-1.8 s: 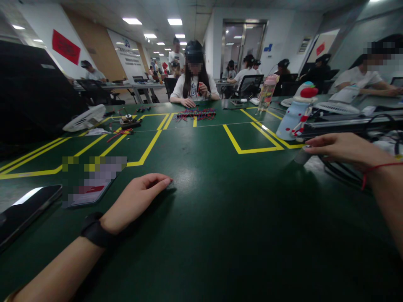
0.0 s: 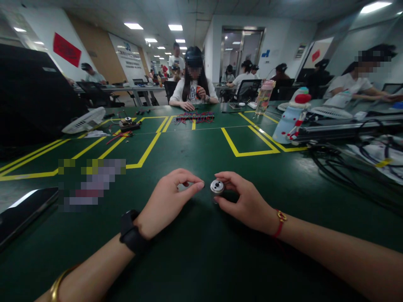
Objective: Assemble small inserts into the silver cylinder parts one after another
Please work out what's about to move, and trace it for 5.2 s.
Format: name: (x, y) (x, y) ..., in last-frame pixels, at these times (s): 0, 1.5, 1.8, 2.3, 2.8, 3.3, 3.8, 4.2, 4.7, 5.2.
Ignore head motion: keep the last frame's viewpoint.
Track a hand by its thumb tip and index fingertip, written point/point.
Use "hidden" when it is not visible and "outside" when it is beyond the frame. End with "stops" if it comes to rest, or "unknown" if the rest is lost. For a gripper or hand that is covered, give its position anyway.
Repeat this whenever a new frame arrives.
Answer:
silver cylinder: (217, 189) (299, 157) (299, 157) (299, 157) (299, 157) (297, 157) (216, 187) stops
small metal insert: (217, 185) hidden hidden hidden hidden hidden hidden (217, 182) (214, 187) (212, 192)
left hand: (205, 184)/(206, 185) (175, 182)/(176, 185) (175, 182)/(176, 186) (176, 184)/(177, 187) (175, 185)/(177, 188) (176, 185)/(177, 189) (181, 188)/(183, 190) (206, 182)/(212, 177) (213, 174)/(213, 177) (211, 190)/(212, 190)
right hand: (219, 200)/(215, 177) (211, 201)/(208, 200) (279, 146)/(279, 146) (303, 146)/(307, 147) (303, 148)/(308, 149) (295, 156)/(303, 147) (217, 197)/(212, 182) (217, 201)/(217, 172) (217, 201)/(215, 177) (220, 197)/(218, 179)

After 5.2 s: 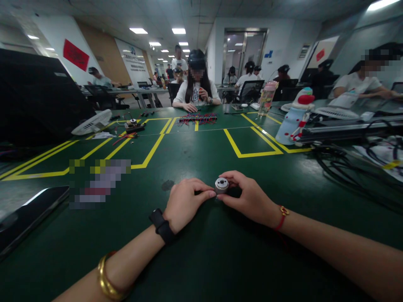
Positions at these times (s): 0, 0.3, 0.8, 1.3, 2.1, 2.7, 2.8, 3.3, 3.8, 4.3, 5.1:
silver cylinder: (221, 187) (283, 152) (296, 157) stops
left hand: (214, 190)/(215, 190) (169, 172)/(173, 174) (173, 180)/(174, 183) (174, 181)/(174, 184) stops
right hand: (222, 197)/(220, 179) (273, 156)/(283, 150) (232, 178)/(232, 160) (250, 161)/(248, 161) (304, 145)/(304, 146) (300, 147)/(302, 146) (302, 146)/(303, 144) (301, 147)/(302, 148) (298, 148)/(296, 144) (302, 147)/(300, 143) unknown

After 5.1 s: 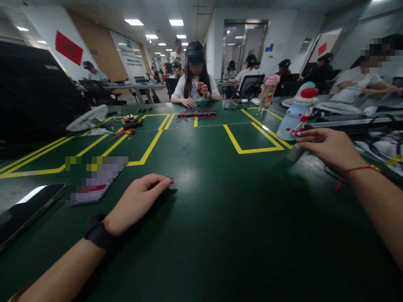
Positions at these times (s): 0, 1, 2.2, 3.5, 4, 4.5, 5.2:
silver cylinder: (296, 153) (227, 183) (221, 188) (290, 151) stops
left hand: (172, 180)/(174, 183) (173, 180)/(174, 183) (214, 196)/(216, 188) (174, 180)/(176, 182) stops

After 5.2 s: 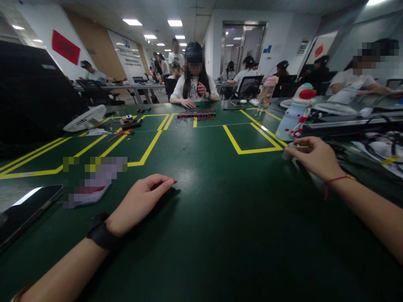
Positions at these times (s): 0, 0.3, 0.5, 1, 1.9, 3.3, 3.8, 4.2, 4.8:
silver cylinder: (289, 153) (291, 152) (260, 160) (215, 188) (228, 174) (292, 153) (292, 153) (294, 152) (292, 149)
small metal insert: hidden hidden hidden (215, 183) (211, 194) stops
left hand: (175, 181)/(177, 183) (176, 181)/(177, 183) (177, 181)/(178, 184) (200, 183)/(203, 177) (207, 187)/(205, 178) (169, 182)/(171, 184) stops
right hand: (289, 150)/(296, 142) (285, 157)/(296, 143) (260, 170)/(265, 153) (216, 202)/(217, 172) (230, 181)/(228, 163) (297, 144)/(297, 145) (295, 143)/(300, 142) (288, 153)/(300, 145) (283, 152)/(291, 145)

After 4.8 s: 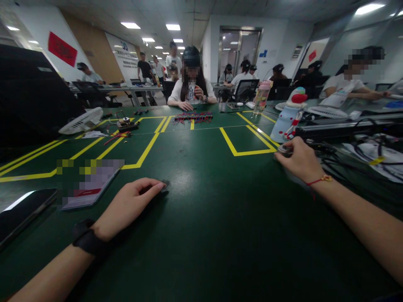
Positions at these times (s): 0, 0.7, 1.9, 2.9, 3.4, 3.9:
silver cylinder: (284, 151) (213, 189) hidden (291, 156) stops
left hand: (165, 186)/(166, 187) (211, 180)/(212, 181) (166, 180)/(166, 183) (168, 185)/(168, 186) stops
right hand: (276, 154)/(283, 147) (212, 201)/(214, 179) (261, 166)/(267, 148) (295, 145)/(296, 145) (294, 147)/(295, 145) unknown

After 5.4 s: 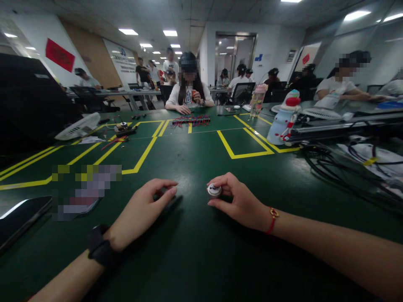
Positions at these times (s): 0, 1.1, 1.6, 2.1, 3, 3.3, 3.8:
silver cylinder: (214, 192) (244, 160) (287, 157) stops
small metal insert: (213, 188) (204, 200) (204, 200) hidden hidden hidden hidden
left hand: (179, 190)/(181, 185) (188, 184)/(189, 174) (158, 180)/(160, 178) (158, 182)/(160, 180) stops
right hand: (212, 206)/(214, 187) (240, 169)/(245, 155) (271, 160)/(280, 144) (210, 197)/(209, 196) (293, 151)/(292, 148) (292, 148)/(295, 150) (279, 160)/(286, 150)

